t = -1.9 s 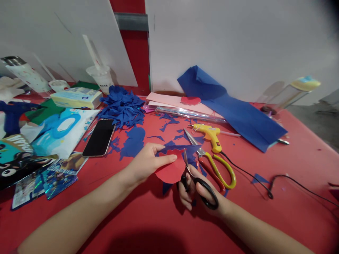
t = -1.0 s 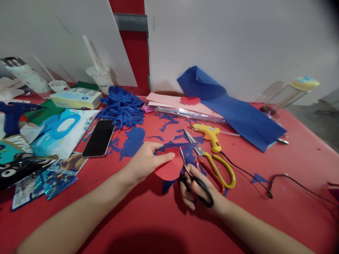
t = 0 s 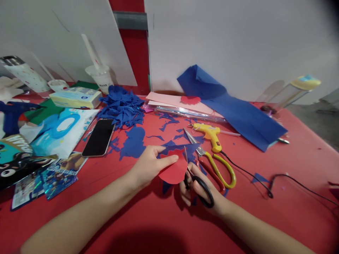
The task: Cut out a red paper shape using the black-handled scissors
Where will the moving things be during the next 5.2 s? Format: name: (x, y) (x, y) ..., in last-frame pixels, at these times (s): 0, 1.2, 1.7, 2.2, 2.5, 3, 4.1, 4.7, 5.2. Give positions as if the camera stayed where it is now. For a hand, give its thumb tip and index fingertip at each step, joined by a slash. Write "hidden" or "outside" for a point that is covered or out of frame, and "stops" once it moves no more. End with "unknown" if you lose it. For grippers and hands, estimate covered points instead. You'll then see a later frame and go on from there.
black-handled scissors: (193, 179) (192, 181) (193, 182) (194, 182) (193, 180) (200, 171) (195, 173) (189, 178) (191, 181)
red paper shape with blue paper backing: (173, 168) (170, 171) (172, 172) (174, 172) (172, 167) (177, 169) (168, 162) (164, 162) (166, 172)
left hand: (180, 157)/(181, 158) (179, 161)/(177, 163) (180, 161)/(177, 165) (182, 161)/(181, 162) (180, 155)/(180, 155) (181, 158)/(180, 161) (173, 150)/(170, 151) (171, 147)/(166, 146) (174, 156)/(165, 155)
right hand: (195, 183)/(191, 181) (194, 187)/(192, 185) (194, 186)/(192, 185) (196, 185)/(190, 184) (194, 183)/(191, 183) (191, 170)/(201, 171) (192, 177)/(196, 173) (191, 186)/(188, 177) (190, 187)/(187, 178)

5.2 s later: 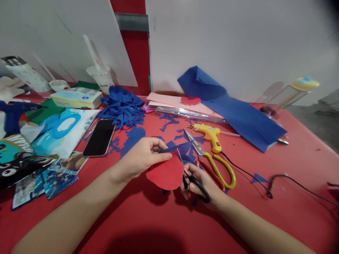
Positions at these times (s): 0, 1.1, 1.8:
black-handled scissors: (191, 181) (195, 183) (202, 182)
red paper shape with blue paper backing: (167, 171) (173, 176) (179, 174)
left hand: (174, 156)/(165, 155) (178, 159)/(170, 159) (182, 157)/(171, 159)
right hand: (190, 187)/(188, 178) (193, 187)/(189, 179) (200, 183)/(185, 179)

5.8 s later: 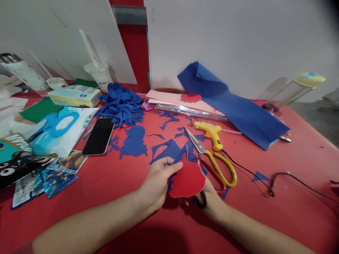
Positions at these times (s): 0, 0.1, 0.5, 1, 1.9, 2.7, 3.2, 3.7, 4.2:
black-handled scissors: (200, 198) (200, 198) (201, 198) (199, 196) (194, 177) (193, 177) (190, 179) (190, 175) (193, 175)
red paper shape with blue paper backing: (187, 180) (187, 180) (186, 180) (185, 179) (168, 178) (165, 179) (160, 178) (159, 181) (172, 197)
left hand: (186, 164)/(173, 167) (186, 163)/(173, 167) (185, 164)/(173, 167) (185, 162)/(172, 165) (178, 161)/(167, 159) (176, 161)/(166, 159) (172, 163)/(163, 159) (171, 166)/(162, 161) (181, 180)/(177, 181)
right hand: (186, 183)/(187, 191) (186, 182)/(186, 188) (186, 180)/(183, 173) (183, 178)/(184, 174) (195, 182)/(189, 177) (195, 182)/(191, 179) (192, 184)/(191, 180) (193, 180)/(191, 175) (178, 188)/(193, 176)

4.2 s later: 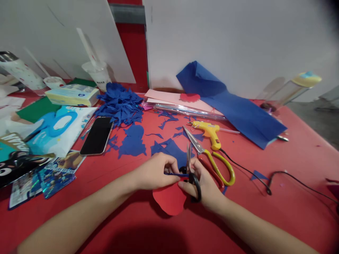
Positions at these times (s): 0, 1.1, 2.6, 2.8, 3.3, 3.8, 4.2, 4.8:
black-handled scissors: (191, 174) (207, 165) (200, 167) (200, 167) (196, 168) (184, 179) (186, 184) (187, 183)
red paper shape with blue paper backing: (171, 195) (182, 169) (176, 171) (175, 170) (167, 155) (153, 139) (157, 146) (157, 142)
left hand: (179, 179)/(175, 180) (189, 171)/(187, 185) (175, 179)/(186, 179) (172, 174)/(186, 177) (160, 162)/(176, 160) (149, 150)/(166, 146) (150, 156)/(170, 155) (153, 154)/(169, 151)
right hand: (176, 187)/(191, 174) (192, 165)/(207, 164) (186, 170)/(201, 165) (186, 170)/(201, 166) (184, 172)/(196, 167) (185, 189)/(186, 179) (190, 196)/(187, 184) (192, 190)/(187, 184)

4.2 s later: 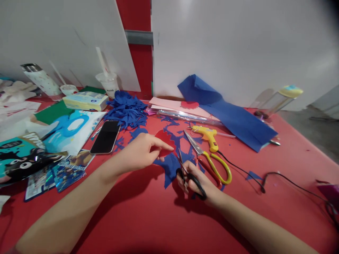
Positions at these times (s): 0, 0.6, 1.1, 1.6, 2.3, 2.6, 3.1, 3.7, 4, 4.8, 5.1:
left hand: (156, 151)/(174, 152) (159, 150)/(173, 149) (160, 148)/(172, 144) (161, 151)/(174, 147) (160, 150)/(174, 147) (159, 150)/(172, 147) (156, 151)/(170, 149) (156, 153)/(171, 153) stops
right hand: (191, 183)/(188, 177) (192, 178)/(188, 177) (191, 175)/(190, 175) (190, 176)/(188, 175) (191, 176)/(190, 176) (189, 177)/(189, 177) (188, 178)/(188, 176) (189, 179)/(188, 177) (189, 179)/(188, 177) stops

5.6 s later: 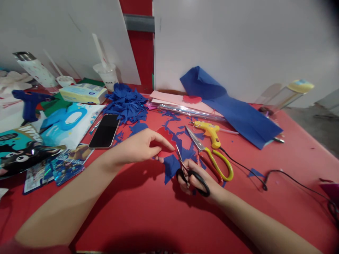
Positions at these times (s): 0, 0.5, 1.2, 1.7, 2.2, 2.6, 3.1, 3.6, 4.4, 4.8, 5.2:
black-handled scissors: (188, 172) (188, 172) (190, 172) (192, 170) (192, 169) (194, 167) stops
red paper shape with blue paper backing: (163, 140) (163, 141) (166, 141) (170, 142) (171, 144) (173, 146) (174, 147) (174, 148) (174, 148) (174, 147) (172, 146)
left hand: (159, 151)/(174, 152) (159, 151)/(174, 152) (162, 151)/(176, 150) (165, 152)/(181, 151) (171, 153)/(184, 149) (174, 154)/(185, 147) (176, 154)/(187, 146) (176, 155)/(186, 145) (176, 154)/(186, 144) (174, 154)/(186, 144) (172, 153)/(184, 144)
right hand: (192, 177)/(190, 176) (191, 177)/(189, 176) (194, 175)/(191, 175) (199, 173)/(191, 175) (200, 171)/(193, 173) (201, 169)/(194, 172) (202, 167)/(195, 171) (202, 165)/(194, 171) (201, 166)/(194, 170) (201, 168)/(194, 170) (198, 168)/(194, 170)

